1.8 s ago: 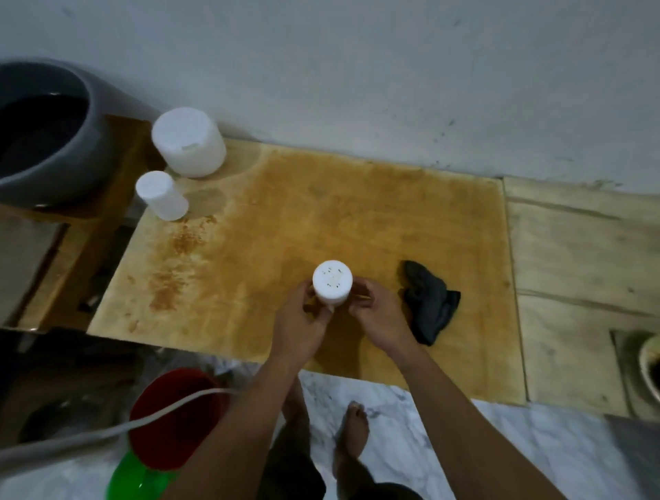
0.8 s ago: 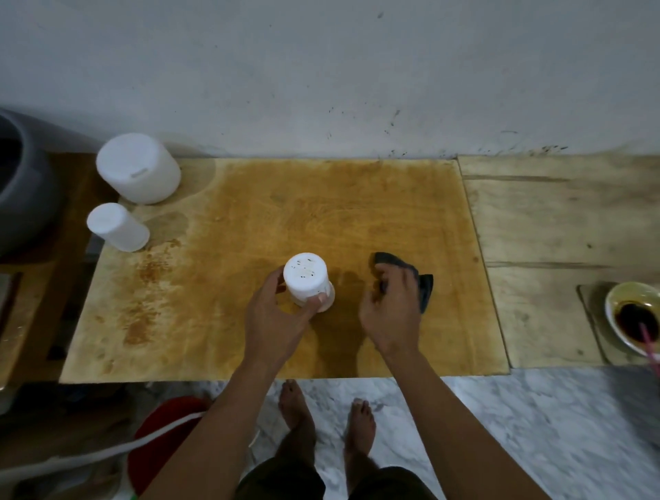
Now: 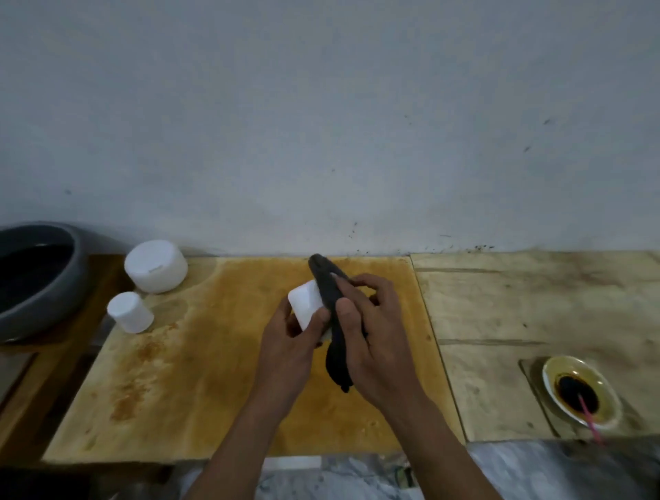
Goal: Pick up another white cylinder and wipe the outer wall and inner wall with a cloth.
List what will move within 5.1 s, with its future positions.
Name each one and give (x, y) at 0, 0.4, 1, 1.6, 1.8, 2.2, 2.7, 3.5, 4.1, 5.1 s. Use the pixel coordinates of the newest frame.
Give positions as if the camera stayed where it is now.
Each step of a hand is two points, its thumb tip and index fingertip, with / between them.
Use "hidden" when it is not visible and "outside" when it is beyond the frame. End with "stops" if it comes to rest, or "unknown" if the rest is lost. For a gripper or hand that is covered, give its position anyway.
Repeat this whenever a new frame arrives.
white cylindrical cup: (308, 306) (291, 290) (286, 264) (294, 237) (300, 233) (305, 236) (288, 244) (295, 275) (299, 263) (307, 250)
dark gray cloth: (336, 320) (323, 317) (315, 306) (316, 268) (322, 265) (327, 273) (311, 276) (334, 302) (331, 302) (334, 296)
left hand: (326, 311)/(320, 285) (304, 282)/(311, 260) (284, 255)/(318, 257) (276, 225)/(309, 224) (276, 219)/(305, 221) (280, 213)/(302, 216) (257, 217)/(288, 222) (266, 248)/(303, 248) (276, 245)/(298, 240) (319, 254)/(322, 228)
right hand: (342, 298)/(333, 274) (335, 258)/(321, 242) (324, 234)/(310, 220) (332, 213)/(321, 201) (337, 207)/(326, 191) (350, 208)/(333, 199) (334, 217)/(321, 202) (346, 237)/(315, 240) (355, 235)/(333, 219) (363, 244)/(346, 219)

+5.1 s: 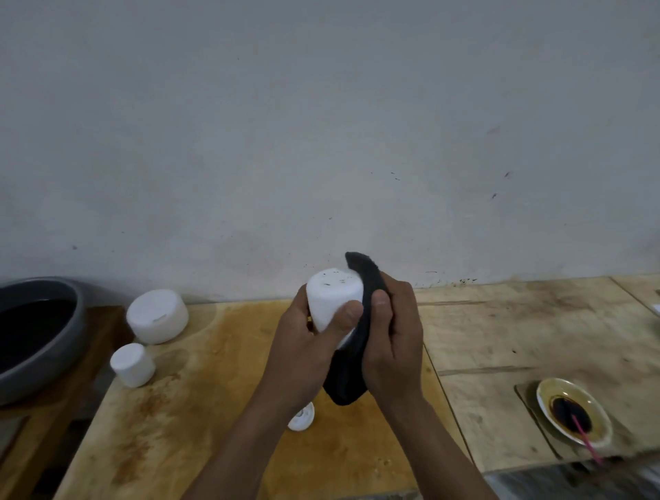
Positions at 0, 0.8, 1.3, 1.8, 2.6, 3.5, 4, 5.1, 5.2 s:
white cylindrical cup: (335, 299) (352, 294) (336, 305) (322, 303) (323, 308) (329, 293) (301, 277) (325, 298) (321, 305)
dark gray cloth: (357, 337) (371, 329) (355, 336) (341, 337) (368, 336) (330, 325) (337, 311) (341, 367) (340, 373)
left hand: (349, 301)/(343, 279) (335, 281)/(346, 274) (326, 286)/(341, 279) (325, 297)/(329, 277) (337, 320)/(321, 275) (328, 325)/(325, 283) (287, 267)/(324, 269) (309, 284)/(322, 284) (310, 291)/(320, 296)
right hand: (382, 291)/(366, 272) (397, 276)/(375, 265) (375, 291)/(362, 261) (365, 289)/(352, 256) (365, 281)/(346, 270) (336, 322)/(316, 300) (338, 280)/(345, 267) (333, 340)/(327, 329) (336, 351)/(319, 345)

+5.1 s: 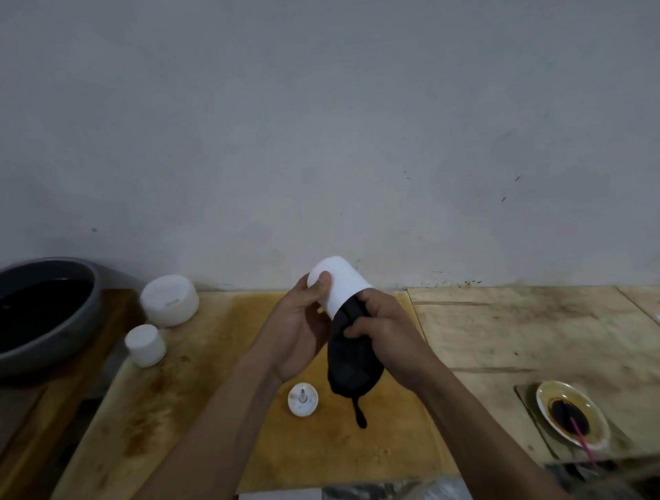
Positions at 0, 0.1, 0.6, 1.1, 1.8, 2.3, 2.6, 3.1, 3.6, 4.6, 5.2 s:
white cylindrical cup: (338, 286) (334, 293) (330, 304) (334, 307) (320, 289) (318, 290) (333, 280) (326, 289) (342, 306) (347, 387) (349, 401)
dark gray cloth: (352, 350) (350, 358) (341, 336) (337, 343) (331, 353) (332, 354) (342, 308) (332, 319) (345, 332) (387, 400) (382, 399)
left hand: (325, 271)/(335, 273) (325, 279)/(333, 285) (324, 281)/(329, 285) (327, 282)/(331, 291) (316, 266)/(326, 267) (321, 263)/(326, 270) (321, 270)/(327, 268) (328, 268)/(327, 272) (346, 275)/(342, 288) (361, 389)/(338, 364) (344, 428)/(340, 395)
right hand: (345, 326)/(340, 315) (347, 337)/(331, 330) (351, 342)/(328, 329) (357, 351)/(335, 333) (334, 329)/(319, 323) (333, 325)/(312, 314) (352, 312)/(328, 290) (343, 327)/(318, 304) (357, 349)/(336, 325) (396, 413)/(381, 384) (387, 421)/(381, 389)

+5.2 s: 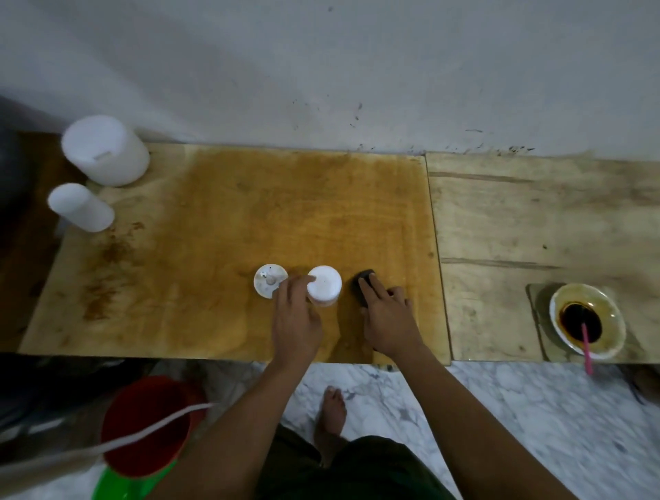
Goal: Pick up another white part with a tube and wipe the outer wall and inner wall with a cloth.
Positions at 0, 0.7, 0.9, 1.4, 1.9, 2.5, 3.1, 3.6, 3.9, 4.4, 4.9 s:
white round lid with tube: (271, 280) (266, 284) (251, 286) (264, 244) (76, 189) hidden hidden outside hidden outside outside
dark gray cloth: (363, 288) (374, 292) (388, 309) (382, 275) (204, 285) (117, 293) (87, 239) (95, 202) (76, 212) (91, 224) (101, 185)
left hand: (312, 315)/(311, 282) (285, 291)/(252, 276) (273, 293)/(243, 280) (293, 272)/(265, 225) (130, 254)/(175, 154) unknown
right hand: (364, 310)/(364, 277) (373, 294)/(375, 281) (387, 289)/(389, 281) (408, 236)/(402, 227) (282, 275)/(189, 140) (94, 288)/(81, 201) (106, 227)/(33, 117) (134, 200)/(37, 111) (114, 210)/(46, 113) (122, 220)/(27, 110) (128, 176)/(61, 69)

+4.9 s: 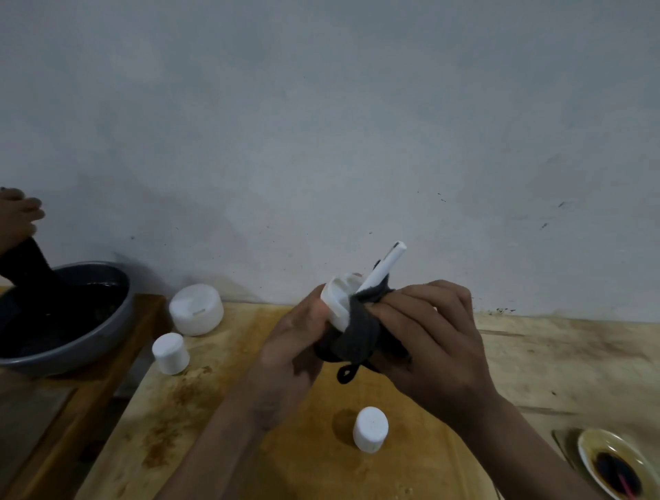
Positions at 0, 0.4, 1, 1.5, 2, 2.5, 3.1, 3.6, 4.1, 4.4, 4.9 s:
white round lid with tube: (342, 299) (328, 296) (324, 299) (325, 297) (318, 313) (323, 295) (323, 304) (332, 293) (339, 299) (328, 298) (333, 320)
dark gray cloth: (359, 332) (348, 329) (341, 329) (344, 328) (335, 338) (342, 323) (344, 331) (342, 342) (360, 335) (372, 333) (364, 334)
left hand: (341, 294)/(365, 286) (328, 290)/(347, 279) (302, 279)/(348, 284) (322, 291)/(347, 284) (294, 289)/(349, 303) (318, 286)/(341, 279) (308, 274)/(343, 274) (341, 305)/(355, 289) (324, 290)/(359, 285) (307, 282)/(336, 277) (341, 311)/(345, 288)
right hand: (356, 329)/(371, 299) (348, 325)/(360, 297) (341, 324)/(350, 296) (344, 323)/(356, 294) (337, 335)/(341, 310) (342, 319)/(353, 293) (339, 329)/(347, 300) (340, 338)/(354, 306) (352, 338)/(367, 302) (393, 320)/(381, 291) (369, 343)/(358, 305)

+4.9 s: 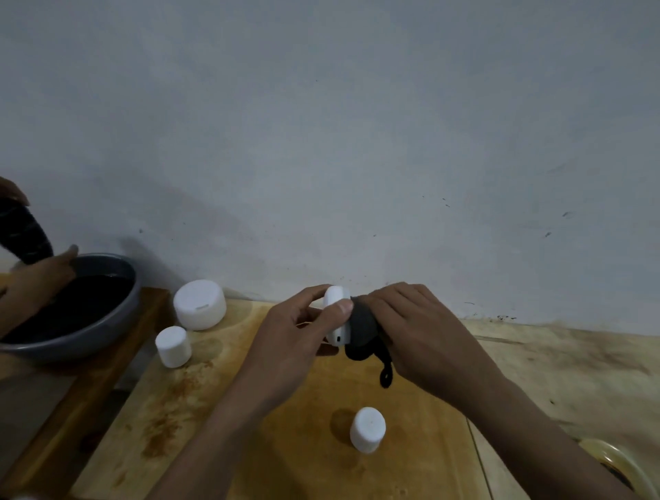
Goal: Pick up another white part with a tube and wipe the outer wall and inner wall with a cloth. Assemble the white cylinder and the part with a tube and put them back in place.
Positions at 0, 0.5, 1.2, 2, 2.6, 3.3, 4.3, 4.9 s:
white round lid with tube: (337, 315) (330, 305) (340, 315) (329, 281) (333, 270) (342, 308) (325, 419) (320, 428)
dark gray cloth: (366, 332) (367, 320) (362, 326) (377, 298) (372, 286) (348, 347) (408, 423) (424, 431)
left hand: (345, 306)/(349, 286) (335, 287)/(341, 285) (345, 279)/(354, 301) (315, 269)/(331, 275) (326, 264)/(347, 270) (325, 294)/(359, 317) (342, 433)/(316, 400) (326, 451)/(298, 419)
right hand: (370, 341)/(361, 303) (374, 313)/(360, 283) (377, 335)/(358, 291) (386, 281)/(382, 257) (384, 282)/(384, 240) (363, 343)/(343, 328) (409, 434)/(411, 408) (368, 442)/(378, 410)

